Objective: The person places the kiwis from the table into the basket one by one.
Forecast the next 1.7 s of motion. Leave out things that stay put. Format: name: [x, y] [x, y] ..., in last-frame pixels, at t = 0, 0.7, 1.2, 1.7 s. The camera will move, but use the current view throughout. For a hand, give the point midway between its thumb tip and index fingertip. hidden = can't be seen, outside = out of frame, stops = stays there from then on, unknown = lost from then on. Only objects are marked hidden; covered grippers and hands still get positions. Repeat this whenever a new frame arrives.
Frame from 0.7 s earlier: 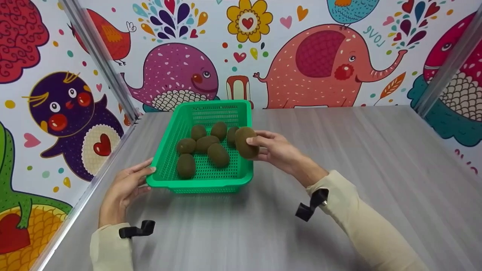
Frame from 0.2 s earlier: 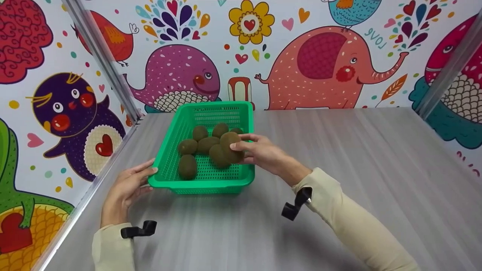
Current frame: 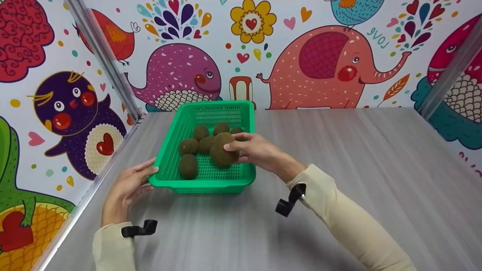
brown kiwi: [225, 148] [217, 154] [215, 159] [218, 163]
right hand: [227, 146] [215, 152] [212, 154] [215, 159]

